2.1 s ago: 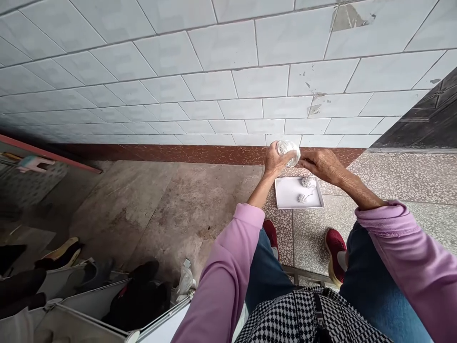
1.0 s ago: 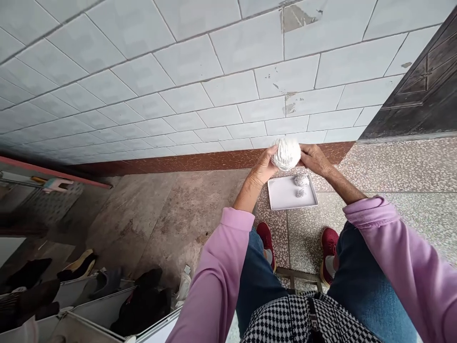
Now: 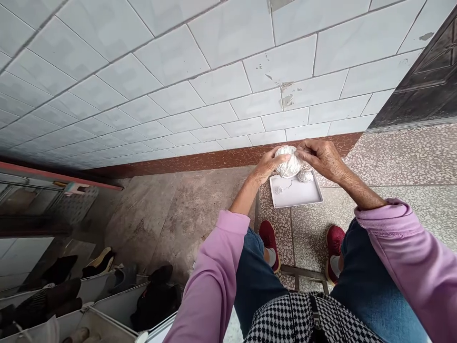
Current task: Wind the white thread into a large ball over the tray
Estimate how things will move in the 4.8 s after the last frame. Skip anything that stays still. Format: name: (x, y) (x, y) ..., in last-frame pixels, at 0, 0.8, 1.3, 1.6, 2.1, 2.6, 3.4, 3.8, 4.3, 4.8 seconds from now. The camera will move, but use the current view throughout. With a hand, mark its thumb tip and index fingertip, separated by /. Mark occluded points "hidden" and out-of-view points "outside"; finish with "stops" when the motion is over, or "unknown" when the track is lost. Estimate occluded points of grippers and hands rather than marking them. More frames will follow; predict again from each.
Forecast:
large white thread ball: (288, 161) (285, 152) (273, 145) (276, 150) (292, 164) (295, 161) (272, 148) (284, 160) (294, 169) (282, 153)
left hand: (291, 154)/(291, 150) (274, 139)/(287, 140) (264, 135)/(268, 137) (281, 144)/(266, 139) (298, 154)/(295, 156) (290, 155)/(296, 153) (268, 138)/(268, 140) (293, 157)/(281, 147) (299, 166)/(296, 161) (267, 141)/(283, 141)
right hand: (294, 151)/(301, 157) (295, 146)/(297, 153) (286, 164)/(286, 171) (288, 169)/(291, 176) (299, 154)/(306, 159) (302, 143)/(308, 149) (284, 169)/(287, 177) (294, 157)/(302, 164) (294, 153)/(309, 157) (293, 146)/(302, 154)

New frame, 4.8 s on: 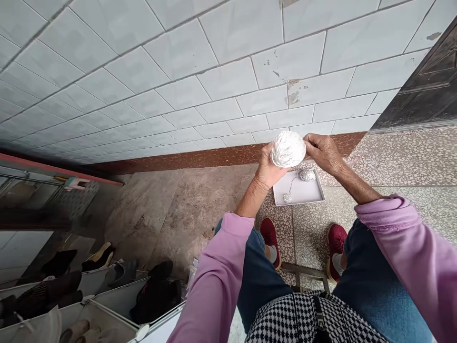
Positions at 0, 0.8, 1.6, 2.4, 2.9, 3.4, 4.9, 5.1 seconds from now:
large white thread ball: (288, 149) (283, 149) (303, 169) (279, 145) (277, 146) hidden (284, 144) (285, 144)
left hand: (275, 136)/(290, 137) (291, 149)/(277, 138) (304, 163)/(307, 160) (266, 135)/(274, 135) (281, 141)/(271, 136) unknown
right hand: (300, 142)/(308, 151) (296, 157)/(300, 164) (304, 145)/(314, 150) (287, 158)/(292, 165) (287, 167)/(292, 175) (299, 153)/(314, 159) (294, 144)/(310, 154) (294, 143)/(309, 154)

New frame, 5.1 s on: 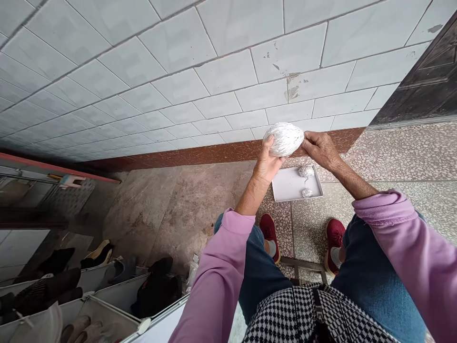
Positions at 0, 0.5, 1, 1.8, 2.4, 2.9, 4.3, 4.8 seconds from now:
large white thread ball: (284, 139) (293, 147) (287, 148) (291, 146) (279, 144) hidden (279, 148) (289, 157)
left hand: (272, 133)/(277, 130) (290, 153)/(286, 141) (291, 141)/(290, 138) (279, 144)/(296, 131) (278, 135)/(281, 132) unknown
right hand: (293, 138)/(308, 149) (300, 142)/(306, 151) (296, 139)/(297, 150) (298, 136)/(294, 146) (285, 162)/(292, 167) (295, 156)/(311, 162) (289, 165)/(293, 172) (300, 154)/(308, 162)

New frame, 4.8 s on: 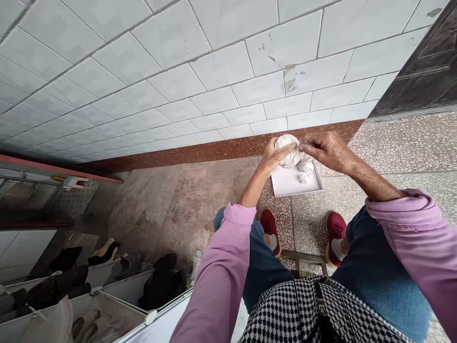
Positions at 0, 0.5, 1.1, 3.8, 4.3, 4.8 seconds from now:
large white thread ball: (288, 151) (298, 160) (291, 154) (291, 158) (281, 147) (269, 143)
left hand: (296, 142)/(285, 139) (299, 146)/(305, 150) (286, 141)/(300, 142) (290, 149)/(297, 143) (274, 133)/(285, 129) (266, 129)/(266, 133)
right hand: (297, 147)/(306, 155) (296, 142)/(309, 146) (296, 133)/(310, 141) (300, 135)/(308, 142) (296, 141)/(304, 150) (281, 170)/(287, 178)

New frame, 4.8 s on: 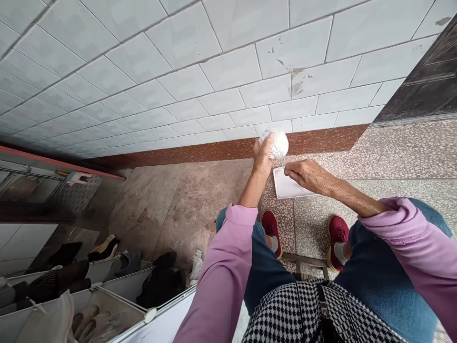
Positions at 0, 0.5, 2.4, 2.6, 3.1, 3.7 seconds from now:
large white thread ball: (275, 144) (295, 158) (276, 141) (272, 140) (286, 150) (305, 160)
left hand: (273, 131)/(272, 134) (305, 155)/(296, 146) (263, 126)/(274, 124) (263, 125)/(271, 125) (296, 145)/(284, 138) (304, 149)/(310, 153)
right hand: (286, 171)/(291, 179) (309, 145)/(312, 152) (297, 159)/(288, 151) (279, 168)/(277, 172) (306, 148)/(304, 157) (318, 130)/(318, 137)

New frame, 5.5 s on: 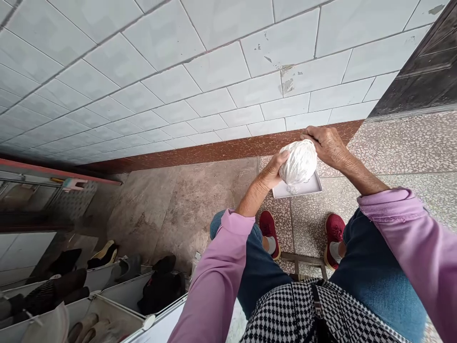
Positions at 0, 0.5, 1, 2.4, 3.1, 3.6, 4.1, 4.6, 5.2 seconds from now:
large white thread ball: (298, 162) (268, 142) hidden (275, 147) (297, 164) (276, 146) (280, 150) (300, 174) (277, 146)
small white thread ball: (291, 189) (291, 189) (291, 189) (291, 189) (291, 189) (291, 189) (291, 189) (322, 198) hidden
left hand: (288, 148)/(302, 145) (263, 130)/(269, 130) unknown
right hand: (297, 133)/(300, 145) (281, 169)/(286, 175) (294, 154)/(301, 162) (285, 171)/(290, 180) unknown

